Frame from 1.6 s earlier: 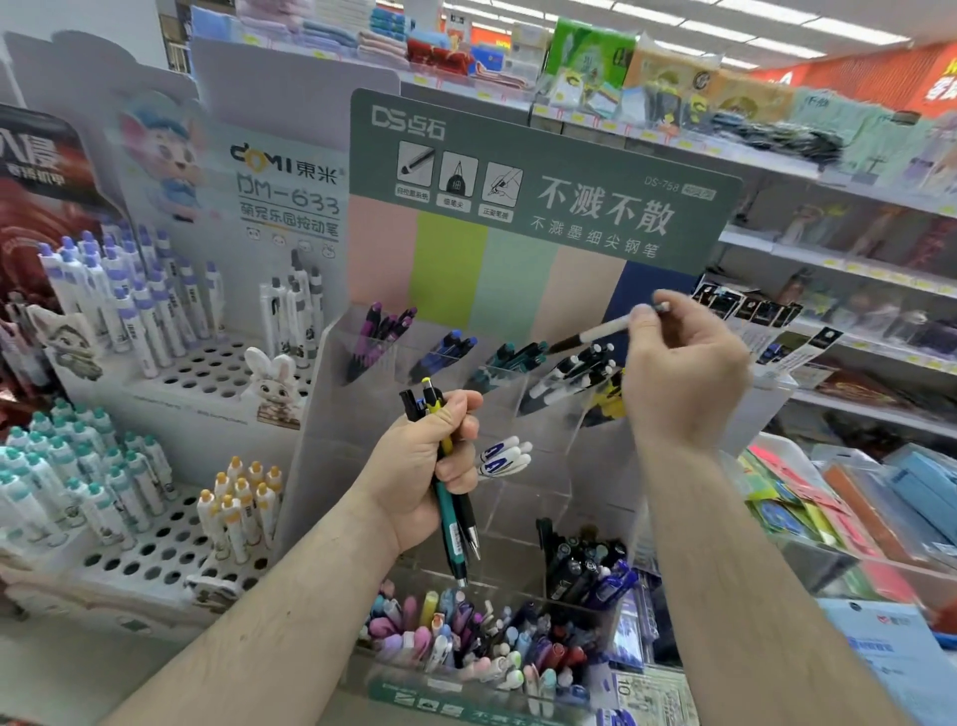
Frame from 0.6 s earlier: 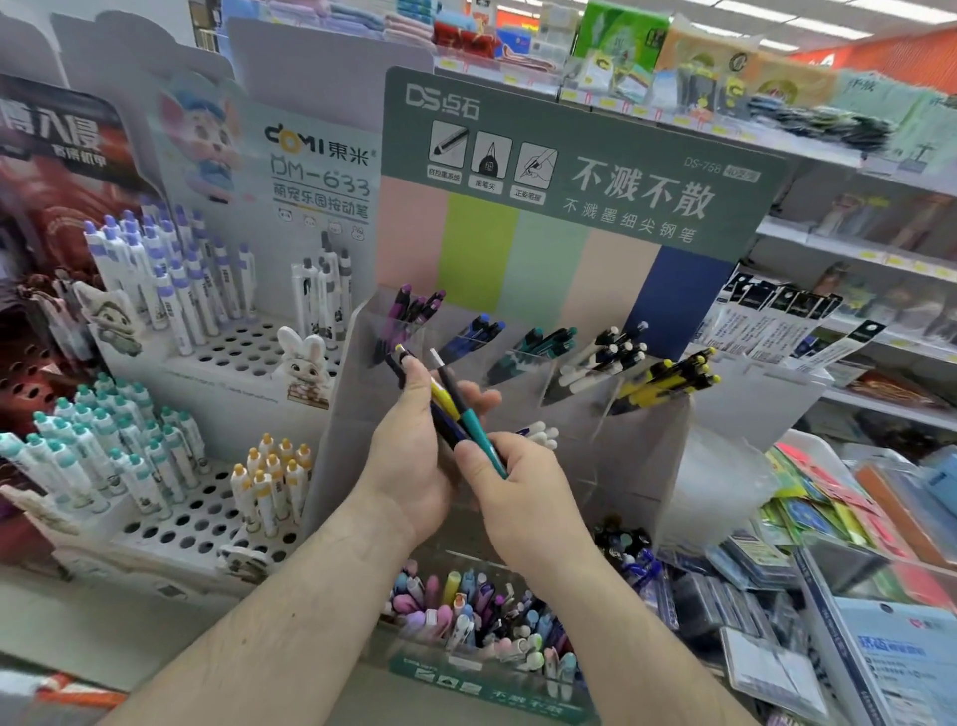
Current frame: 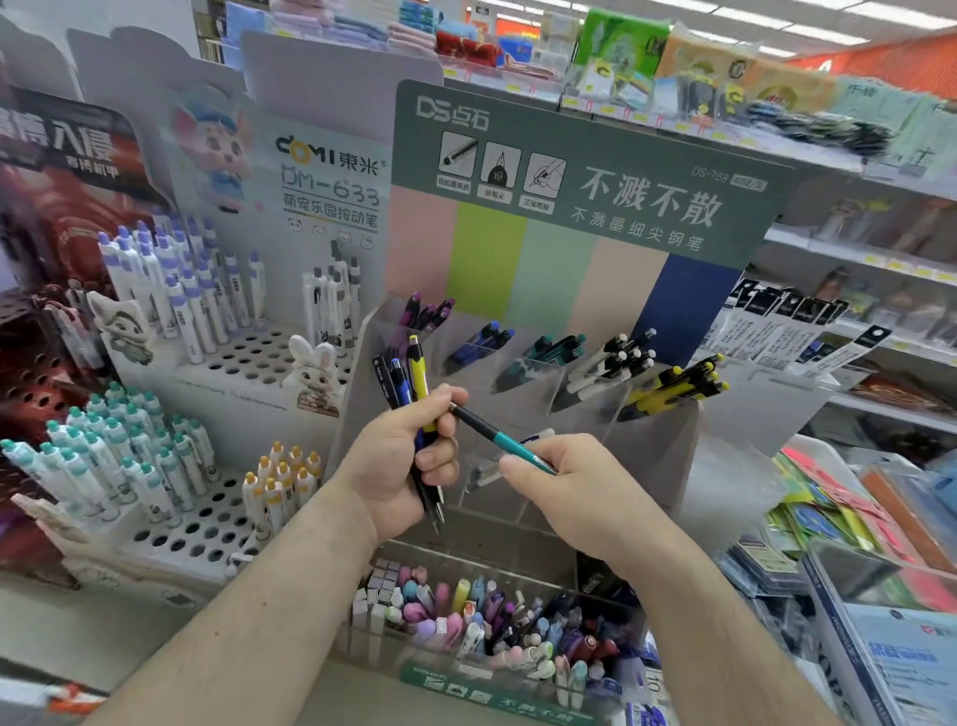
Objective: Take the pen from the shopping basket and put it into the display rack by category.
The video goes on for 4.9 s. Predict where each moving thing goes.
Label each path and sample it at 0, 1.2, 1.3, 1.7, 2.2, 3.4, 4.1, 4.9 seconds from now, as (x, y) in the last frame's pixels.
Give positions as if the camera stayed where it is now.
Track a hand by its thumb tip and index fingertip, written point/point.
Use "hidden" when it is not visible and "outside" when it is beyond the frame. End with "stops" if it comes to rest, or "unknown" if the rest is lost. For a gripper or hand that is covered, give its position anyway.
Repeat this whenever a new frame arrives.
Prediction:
small bunch of colored pens: (413, 427) (410, 433) (413, 435) (443, 453) (499, 442) (534, 455) hidden hidden
teal pen with black grip: (504, 442) (539, 348) (539, 349) hidden hidden hidden hidden hidden
yellow pen with black grip: (420, 389) (431, 382) (439, 384) (488, 409) (606, 395) (670, 381) hidden hidden
blue pen with black grip: (410, 416) (413, 430) (415, 432) (451, 430) (498, 430) (544, 451) (518, 395) (477, 321)
slim black pen: (404, 434) (396, 430) (400, 432) (436, 438) (490, 437) (528, 454) (423, 461) (371, 432)
left hand: (452, 390)/(465, 397) (442, 390)/(465, 376) (445, 394)/(471, 377) (496, 426)/(514, 422) (524, 388)/(558, 393) (577, 417)/(604, 426) (453, 393)/(494, 392) (402, 387)/(418, 375)
right hand: (500, 455)/(502, 477) (567, 309)/(556, 307) (568, 313)/(554, 315) (485, 376)/(503, 357) (658, 381)/(668, 376) (700, 355)/(690, 328) (585, 372)/(570, 373) (516, 285)/(509, 276)

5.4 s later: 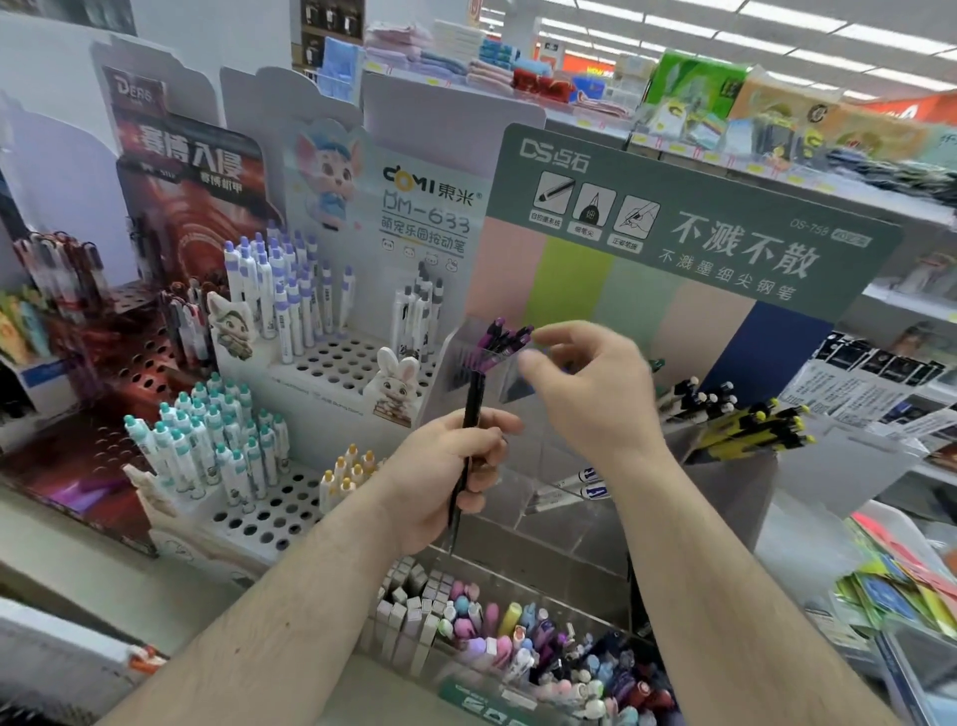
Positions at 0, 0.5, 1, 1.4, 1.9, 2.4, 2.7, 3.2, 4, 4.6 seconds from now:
slim black pen: (465, 457) (542, 420) (503, 406) (469, 441) (462, 445) stops
left hand: (495, 439)/(516, 434) (468, 410)/(500, 418) (356, 399)/(407, 412) (349, 447)/(383, 451) (247, 544)/(278, 534) outside outside outside outside outside
right hand: (524, 349)/(527, 333) (605, 393)/(616, 389) (543, 388)/(547, 388) (468, 441)/(482, 430) (253, 526)/(259, 516) outside/(104, 671) outside/(106, 657) outside/(121, 656) outside/(128, 662) outside/(127, 677)

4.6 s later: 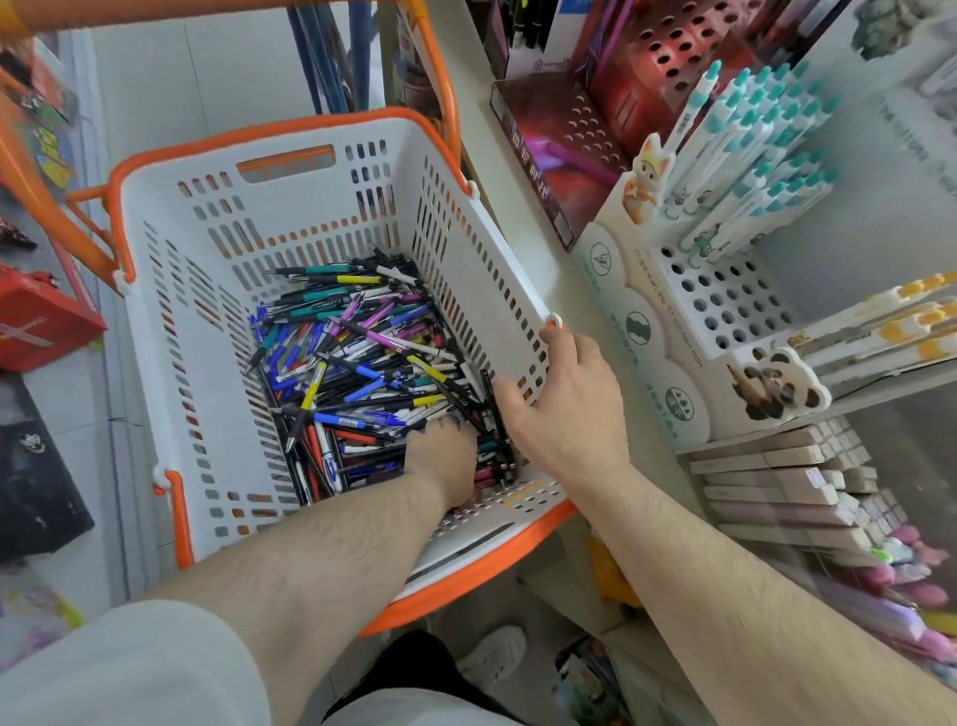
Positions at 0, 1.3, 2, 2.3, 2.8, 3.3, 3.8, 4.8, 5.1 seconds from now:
large bunch of assorted pens: hidden (385, 335) (417, 341) (439, 334) (788, 370) outside outside outside outside
white pen with blue clip: hidden (421, 345) (457, 388) (570, 333) (901, 385) outside outside hidden hidden
teal pen with black grip: hidden (292, 257) (372, 245) (378, 219) (798, 186) outside outside outside hidden
left hand: (465, 466)/(458, 428) (426, 319)/(400, 283) (472, 349)/(472, 334) (483, 333)/(485, 318) (912, 381)/(862, 323) outside outside outside unknown
right hand: (503, 371)/(543, 331) (447, 353)/(408, 383) (439, 294)/(454, 335) (646, 247)/(624, 293) outside unknown

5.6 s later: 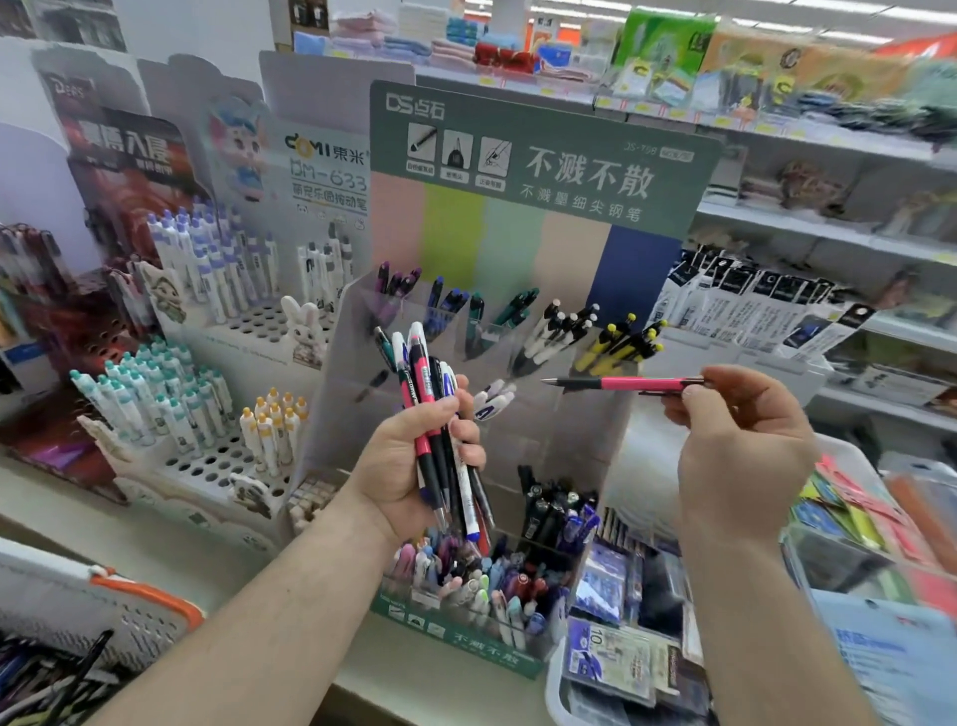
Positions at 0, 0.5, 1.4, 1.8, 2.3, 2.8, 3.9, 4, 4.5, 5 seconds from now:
large bunch of assorted pens: (435, 434) (455, 458) (469, 489) (422, 467) (394, 455) (394, 463) (403, 466) (398, 463) (378, 462) (389, 472)
pink pen with black grip: (625, 385) (579, 455) stops
white pen with blue clip: hidden hidden (504, 443) (534, 386) (520, 362) (463, 414) hidden hidden hidden hidden
white pen with blue clip: (459, 457) (478, 488) (453, 490) (443, 490) (416, 465) (416, 493) (508, 411) (497, 412) (475, 381) hidden
slim black pen: hidden hidden hidden hidden hidden hidden (421, 480) (413, 473) (392, 480) (410, 468)
pink pen with black grip: (423, 449) (443, 476) hidden hidden hidden (399, 466) (399, 444) (389, 437) (373, 437) (397, 448)
teal pen with black grip: (386, 352) (413, 367) (472, 405) (378, 382) (339, 387) (350, 378) (349, 379) (340, 381) (325, 380) (355, 381)
left hand: (468, 413)/(472, 380) (494, 449)/(501, 409) (501, 528)/(505, 499) (459, 440)/(462, 417) (419, 419)/(419, 392) (432, 454)/(438, 416) (433, 432)/(445, 426) (434, 422)/(430, 415) (413, 442)/(421, 433) (434, 462)/(442, 457)
right hand: (694, 388)/(702, 371) (602, 439)/(599, 431) (522, 373)/(525, 398) (612, 351)/(597, 365) (586, 373)/(575, 360) (484, 382)/(478, 416) (580, 372)/(577, 380) (574, 380)/(576, 379) (501, 345)/(499, 350) (432, 368)/(442, 380)

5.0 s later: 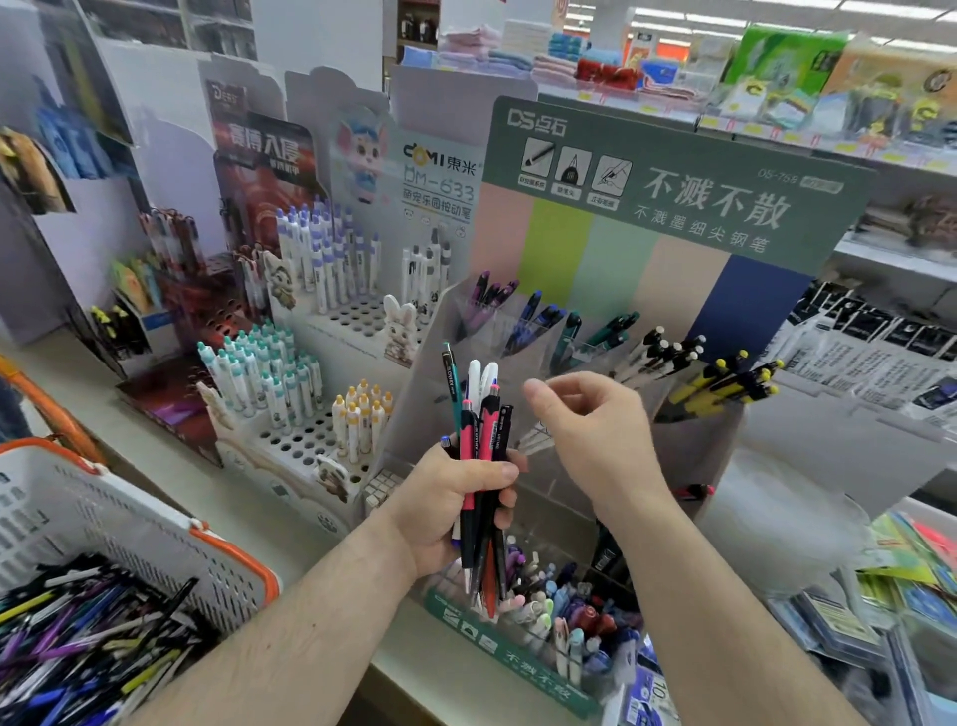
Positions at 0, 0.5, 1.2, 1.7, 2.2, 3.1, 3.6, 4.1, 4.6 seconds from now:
large bunch of assorted pens: (476, 479) (463, 474) (392, 453) (373, 469) (411, 482) (544, 462) (543, 490) (533, 499) (487, 495)
slim black pen: (496, 479) (511, 474) (536, 357) (446, 383) hidden hidden hidden hidden hidden
pink pen with black grip: (486, 457) (472, 459) (393, 441) (385, 445) (429, 451) (690, 421) (671, 476) hidden hidden
white pen with blue clip: hidden hidden hidden (379, 386) (432, 398) (555, 408) (569, 444) (568, 456) (585, 458)
white pen with blue clip: hidden hidden hidden (364, 385) (415, 395) (540, 401) (553, 434) (553, 447) (495, 439)
teal pen with black grip: (453, 385) (439, 384) (344, 381) (344, 390) (396, 394) (517, 379) (529, 408) (530, 419) (481, 412)
left hand: (520, 477)/(530, 473) (516, 467)/(502, 441) (432, 423)/(417, 406) (418, 463)/(407, 442) (461, 460)/(442, 464) (582, 412)/(582, 423) (582, 473)/(577, 473) (577, 492)/(571, 504) (527, 458)/(534, 473)
right hand: (527, 381)/(533, 394) (558, 394)/(552, 404) (620, 354)/(621, 355) (463, 356)/(467, 362) (421, 388)/(438, 422) (777, 427)/(766, 430) (704, 449)/(693, 452) (683, 441)/(699, 430) (656, 407)/(644, 407)

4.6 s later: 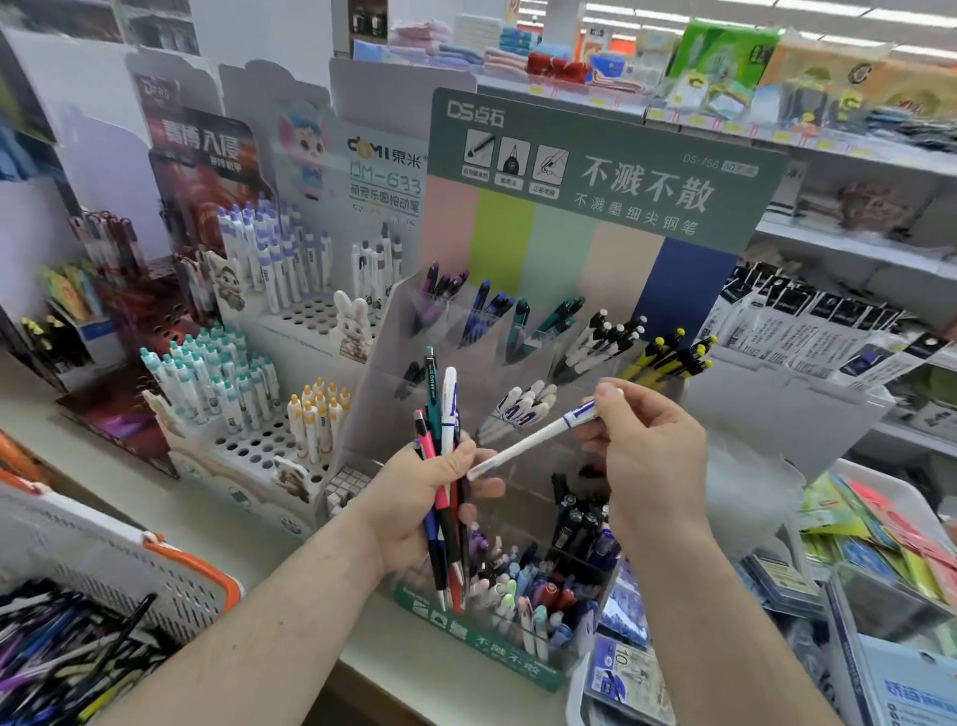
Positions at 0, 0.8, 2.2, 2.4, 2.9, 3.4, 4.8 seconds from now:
large bunch of assorted pens: (443, 482) (413, 473) (435, 458) (431, 467) (429, 483) (427, 512) (439, 449)
white pen with blue clip: (535, 439) (511, 383) hidden hidden hidden hidden hidden
white pen with blue clip: (449, 427) (411, 414) (560, 348) (538, 367) (498, 406) hidden hidden
teal pen with black grip: (434, 401) (390, 388) (418, 380) (425, 381) (437, 402) (540, 374) (536, 326)
slim black pen: hidden hidden (450, 433) (448, 437) (448, 441) (453, 465) (451, 420)
left hand: (480, 443)/(489, 457) (445, 429)/(437, 427) (455, 393)/(464, 404) (467, 405)/(465, 420) (476, 433)/(459, 458) (484, 461)/(482, 470) (476, 390)/(474, 390)
right hand: (599, 385)/(587, 386) (535, 346)/(532, 342) (632, 340)/(633, 332) (577, 333)/(569, 327) (515, 361)/(508, 392) (561, 327)/(595, 303) (551, 309)/(546, 306)

